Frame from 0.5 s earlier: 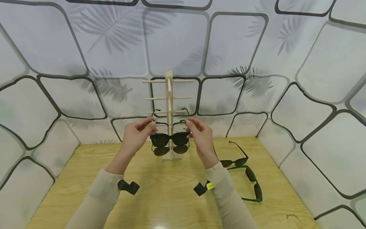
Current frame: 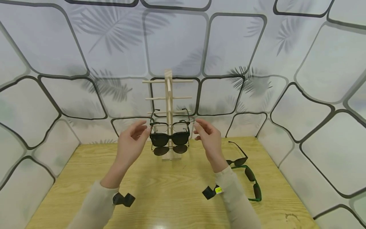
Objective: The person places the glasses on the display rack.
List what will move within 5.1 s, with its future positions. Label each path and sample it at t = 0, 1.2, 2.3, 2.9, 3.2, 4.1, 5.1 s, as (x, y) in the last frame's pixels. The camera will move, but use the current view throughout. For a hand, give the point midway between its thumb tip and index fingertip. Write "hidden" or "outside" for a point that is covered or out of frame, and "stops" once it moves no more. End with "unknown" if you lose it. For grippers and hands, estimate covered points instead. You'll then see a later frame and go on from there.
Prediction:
green-framed sunglasses with blue lenses: (254, 181) (254, 181) (254, 181) (255, 182) (254, 185) (236, 189) (219, 185)
left hand: (149, 125) (208, 182) (244, 198) (243, 198) (237, 194) (214, 185) (201, 178)
right hand: (195, 122) (239, 149) (248, 164) (246, 164) (245, 165) (236, 169) (227, 168)

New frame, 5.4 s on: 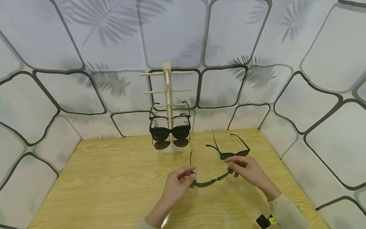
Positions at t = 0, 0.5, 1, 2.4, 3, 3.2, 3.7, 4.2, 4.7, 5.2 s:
green-framed sunglasses with blue lenses: (216, 180) (207, 179) (200, 174) (182, 144) (173, 127) (172, 121) (170, 113) (169, 109) (169, 107) (169, 105)
left hand: (197, 171) (187, 167) (177, 160) (158, 136) (151, 120) (150, 115) (149, 107) (148, 103) (150, 100) (150, 99)
right hand: (226, 163) (222, 162) (218, 157) (203, 132) (194, 117) (192, 113) (188, 105) (187, 101) stops

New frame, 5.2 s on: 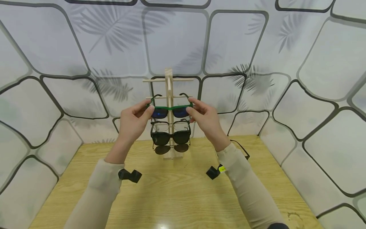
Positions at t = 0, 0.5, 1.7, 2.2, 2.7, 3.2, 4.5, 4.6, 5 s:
left hand: (152, 104) (153, 103) (153, 101) (153, 101) (147, 104) (149, 123) (204, 165) (207, 165) (213, 163)
right hand: (188, 103) (188, 103) (187, 102) (188, 102) (194, 103) (207, 116) (235, 146) (236, 148) (239, 151)

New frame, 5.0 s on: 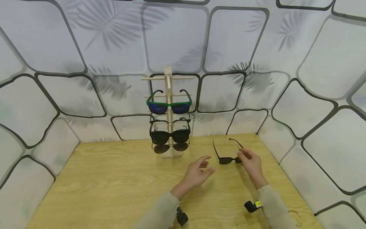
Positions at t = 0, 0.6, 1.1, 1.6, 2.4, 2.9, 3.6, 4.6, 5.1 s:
black sunglasses with thin arms: (233, 159) (232, 159) (232, 158) (232, 159) (229, 161) (228, 160) (227, 154) (226, 148) (226, 144)
left hand: (213, 161) (215, 158) (219, 157) (222, 160) (216, 155) (215, 153) (213, 146) (212, 137) (212, 132)
right hand: (239, 150) (244, 151) (246, 152) (245, 153) (243, 154) (241, 152) (241, 146) (244, 137) (246, 132)

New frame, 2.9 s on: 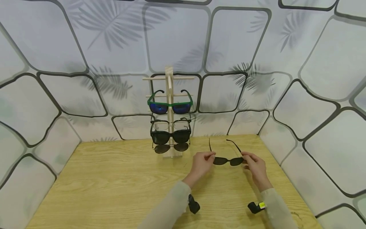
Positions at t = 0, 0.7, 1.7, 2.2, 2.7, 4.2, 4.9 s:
black sunglasses with thin arms: (229, 161) (228, 154) (229, 146) (230, 141) (230, 136) (220, 116) (208, 108)
left hand: (216, 153) (214, 146) (213, 138) (213, 133) (211, 128) (199, 107) (186, 98)
right hand: (242, 153) (242, 146) (245, 138) (247, 133) (250, 128) (243, 107) (233, 98)

